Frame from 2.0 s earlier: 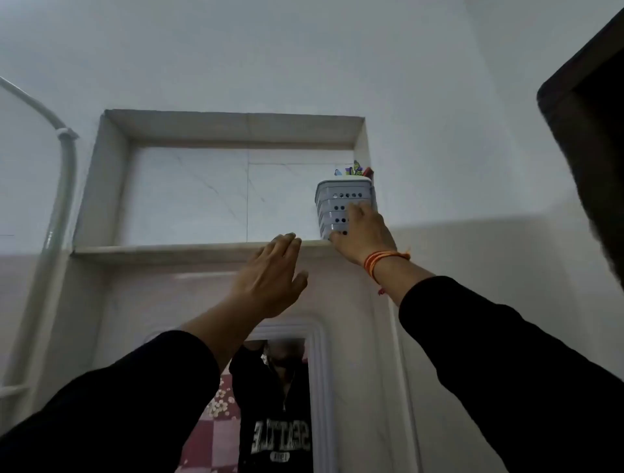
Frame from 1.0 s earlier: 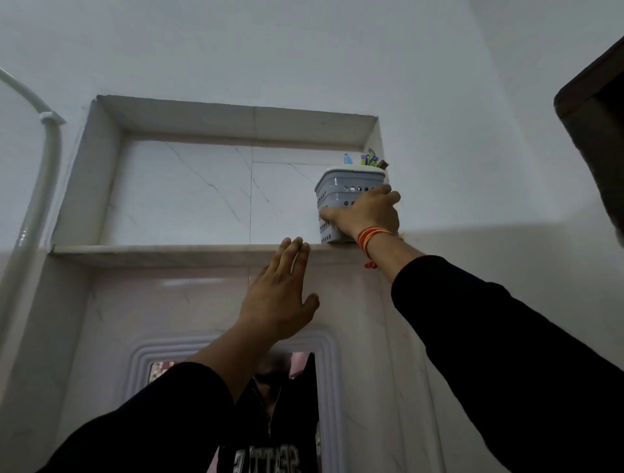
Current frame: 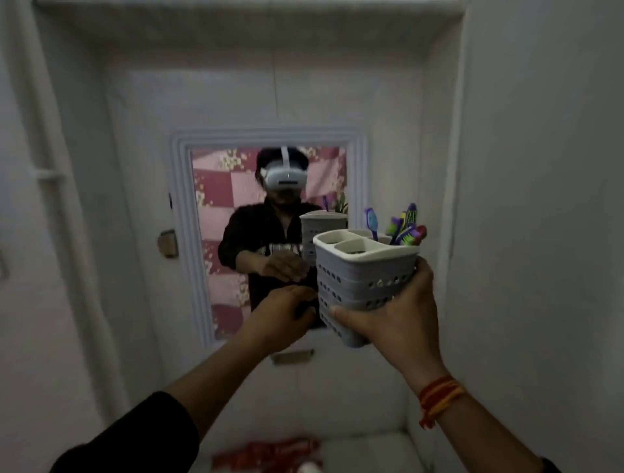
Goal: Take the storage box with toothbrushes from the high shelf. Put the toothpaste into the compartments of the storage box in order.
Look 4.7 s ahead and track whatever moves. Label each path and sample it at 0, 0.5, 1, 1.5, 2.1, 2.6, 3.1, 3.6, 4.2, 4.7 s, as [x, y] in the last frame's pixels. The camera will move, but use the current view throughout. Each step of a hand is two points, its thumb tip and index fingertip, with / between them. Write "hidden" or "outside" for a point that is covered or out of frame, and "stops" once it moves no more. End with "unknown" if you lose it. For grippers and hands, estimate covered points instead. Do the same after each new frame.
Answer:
gray toothbrush storage box: [365, 283] [372, 451] outside outside stops
red toothpaste tube with red cap: hidden [291, 468] [303, 470] [354, 435] [383, 471] hidden hidden hidden hidden hidden
red toothpaste tube with red cap: [285, 449] [285, 449] [285, 449] [285, 449] [285, 449] [309, 445] [326, 434] [360, 444] [378, 462] [381, 471]
left hand: [313, 310]/[320, 305] [307, 447]/[303, 446] [319, 467]/[306, 463] [356, 443]/[361, 427] [356, 433]/[356, 433] [299, 448]/[306, 439] [320, 451]/[321, 430] [378, 455]/[372, 431] [398, 438]/[379, 438] [294, 440]/[294, 436]
right hand: [329, 314]/[397, 255] outside/[406, 441] outside outside outside outside outside outside outside outside

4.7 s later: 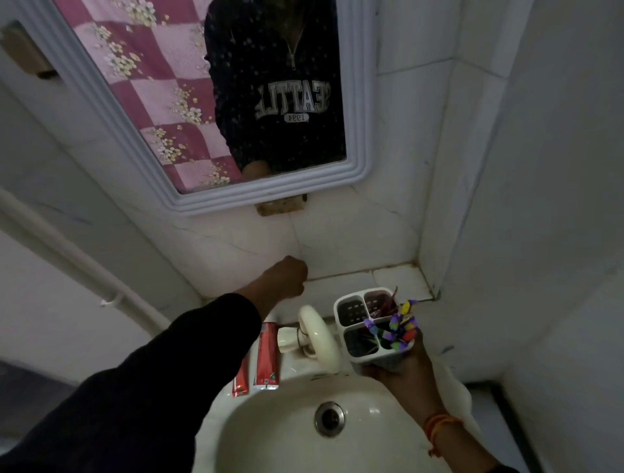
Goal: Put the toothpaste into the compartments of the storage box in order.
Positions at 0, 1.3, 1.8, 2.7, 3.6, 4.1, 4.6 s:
red toothpaste tube: hidden [349, 323] [359, 341] [359, 341] hidden hidden hidden
small red toothpaste tube: hidden hidden hidden [322, 281] [359, 335] stops
large red toothpaste tube with white cap: [267, 353] [267, 353] [267, 353] [267, 353] [267, 353] [267, 353] [263, 320]
left hand: [298, 282]/[299, 277] [362, 335]/[355, 319] [283, 291]/[281, 293] [317, 292]/[319, 273] [358, 328]/[348, 321] [271, 323]/[265, 319] [278, 307]/[266, 301]

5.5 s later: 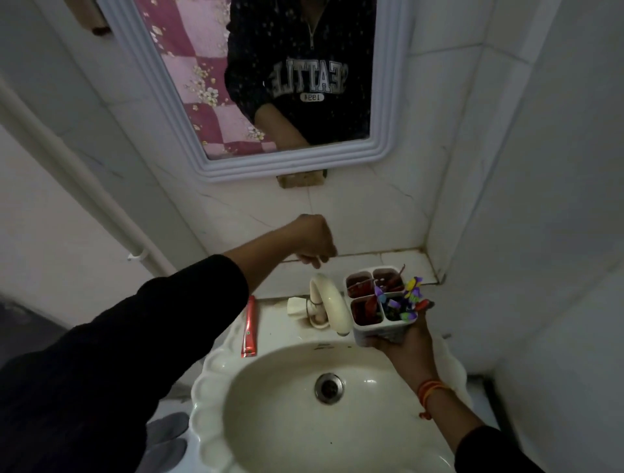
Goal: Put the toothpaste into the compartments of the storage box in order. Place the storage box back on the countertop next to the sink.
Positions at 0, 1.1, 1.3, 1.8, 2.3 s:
gray toothbrush storage box: [380, 302] [381, 303] [380, 304] [381, 303] [402, 256]
slim red toothpaste tube: [250, 328] [337, 261] [359, 277] [366, 282] [366, 282]
left hand: [337, 253]/[328, 257] [340, 258]/[336, 249] [367, 269]/[363, 264] [351, 272]/[347, 279] [370, 232]/[371, 238]
right hand: [364, 337]/[384, 304] [371, 345]/[394, 304] [368, 341]/[390, 312] [372, 343]/[394, 304] [400, 282]/[412, 263]

